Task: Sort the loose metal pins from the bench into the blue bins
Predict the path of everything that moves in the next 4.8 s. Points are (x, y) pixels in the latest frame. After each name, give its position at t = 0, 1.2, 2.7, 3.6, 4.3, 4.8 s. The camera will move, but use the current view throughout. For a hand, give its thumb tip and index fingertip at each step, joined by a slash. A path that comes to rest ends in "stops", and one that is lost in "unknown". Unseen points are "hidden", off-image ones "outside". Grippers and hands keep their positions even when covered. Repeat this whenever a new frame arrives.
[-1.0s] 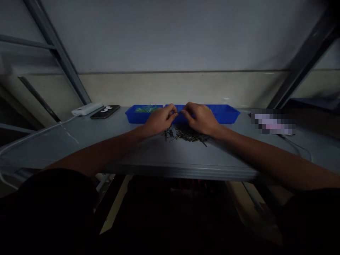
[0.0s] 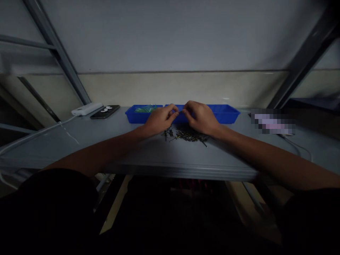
dark metal pin: (181, 112) (180, 110) (179, 110) (212, 103) hidden hidden
left hand: (177, 114)/(178, 114) (176, 111)/(177, 112) (177, 112)/(178, 115) (167, 131)/(167, 132) (167, 126)/(168, 128) (178, 119)/(177, 121)
right hand: (184, 111)/(184, 113) (185, 111)/(183, 111) (184, 113)/(180, 111) (214, 101)/(213, 100) (211, 101)/(212, 100) (185, 121)/(182, 120)

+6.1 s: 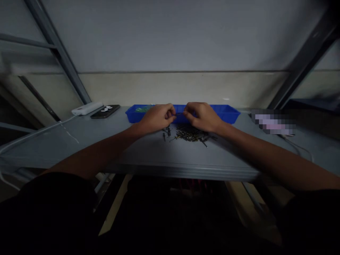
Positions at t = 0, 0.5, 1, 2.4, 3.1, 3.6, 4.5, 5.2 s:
dark metal pin: (180, 113) (180, 113) (180, 113) (180, 109) (180, 108) (180, 108) (180, 107) (197, 102)
left hand: (174, 118)/(174, 116) (174, 117)/(175, 116) (178, 115)/(177, 117) (176, 111)/(176, 108) (175, 109)/(175, 109) (177, 107)/(173, 115) (175, 109)/(176, 108) (171, 123)/(170, 125)
right hand: (185, 114)/(184, 115) (185, 115)/(183, 115) (183, 112)/(184, 114) (184, 109)/(184, 111) (185, 109)/(183, 108) (185, 108)/(185, 110) (185, 108)/(185, 110) (202, 97)/(201, 100)

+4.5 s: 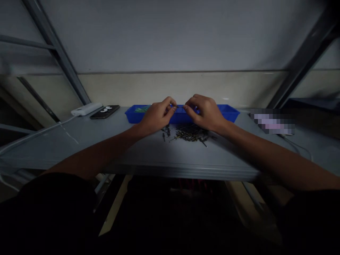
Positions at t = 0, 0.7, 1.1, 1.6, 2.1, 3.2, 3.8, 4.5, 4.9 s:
dark metal pin: (180, 107) (197, 102) (211, 101) hidden hidden hidden hidden hidden hidden
dark metal pin: hidden hidden hidden hidden hidden (175, 118) (179, 111) stops
left hand: (175, 109)/(176, 109) (170, 123)/(170, 125) (159, 130)/(162, 132) (160, 131)/(167, 128) (160, 128)/(164, 130) (171, 119)/(173, 118) (176, 112)/(176, 111) (175, 110)/(176, 109) (177, 113)/(177, 110)
right hand: (185, 108)/(185, 110) (202, 97)/(201, 100) (212, 95)/(212, 97) (210, 96)/(209, 97) (187, 114)/(186, 114) (182, 122)/(179, 119) (184, 114)/(183, 115) (183, 111)/(183, 112) (184, 110)/(184, 114)

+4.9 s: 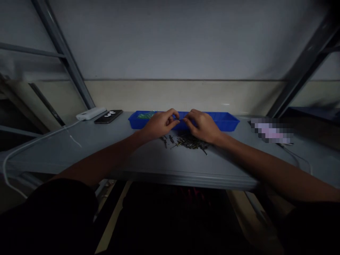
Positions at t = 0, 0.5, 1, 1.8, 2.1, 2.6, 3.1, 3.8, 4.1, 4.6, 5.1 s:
dark metal pin: (181, 120) (180, 119) (181, 119) (181, 117) (180, 116) (193, 110) hidden hidden hidden hidden hidden
dark metal pin: hidden hidden hidden hidden hidden hidden hidden (181, 121) (182, 120) (189, 114) (206, 109)
left hand: (178, 122)/(178, 119) (178, 119)/(178, 119) (178, 118)/(179, 121) (178, 117)/(177, 116) (177, 117)/(178, 115) (171, 124)/(174, 126) (163, 136)/(166, 136) (181, 121)/(181, 119) (181, 122)/(180, 120) (167, 133)/(169, 134) (155, 137)/(157, 137)
right hand: (185, 120)/(185, 123) (184, 121)/(183, 123) (185, 120)/(183, 119) (185, 117)/(185, 120) (184, 119)/(184, 120) (198, 107)/(199, 113) (213, 109)/(214, 110) (185, 125)/(184, 125) (185, 119)/(186, 124) (195, 112)/(194, 116) (211, 108)/(210, 108)

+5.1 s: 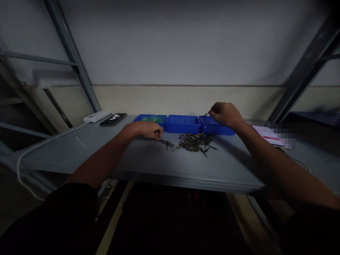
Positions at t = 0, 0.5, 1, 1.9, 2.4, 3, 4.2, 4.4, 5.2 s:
dark metal pin: hidden hidden (179, 129) (183, 125) (182, 123) (182, 124) (211, 116) (210, 114) (182, 121)
left hand: (157, 140)/(159, 140) (164, 130)/(166, 132) (175, 129)/(176, 131) (180, 127)/(180, 124) (179, 123)/(179, 125) (177, 122)/(177, 126) (175, 130)/(178, 131) (177, 130)/(181, 131) (180, 122)/(181, 120)
right hand: (211, 113)/(211, 113) (204, 115)/(202, 116) (184, 131)/(182, 129) (186, 126)/(184, 128) (186, 125)/(185, 127) (186, 122)/(186, 125) (212, 109)/(210, 111) (211, 109)/(209, 111) (186, 123)/(186, 126)

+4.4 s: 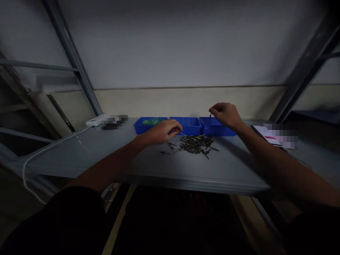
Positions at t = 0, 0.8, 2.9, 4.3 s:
dark metal pin: (210, 115) (183, 123) (188, 116) (185, 123)
left hand: (178, 133)/(182, 133) (181, 124)/(182, 123) (238, 165)/(234, 160) (182, 125)/(182, 124)
right hand: (211, 110)/(209, 112) (186, 125)/(187, 128) (194, 118)/(195, 124) (188, 123)/(190, 130)

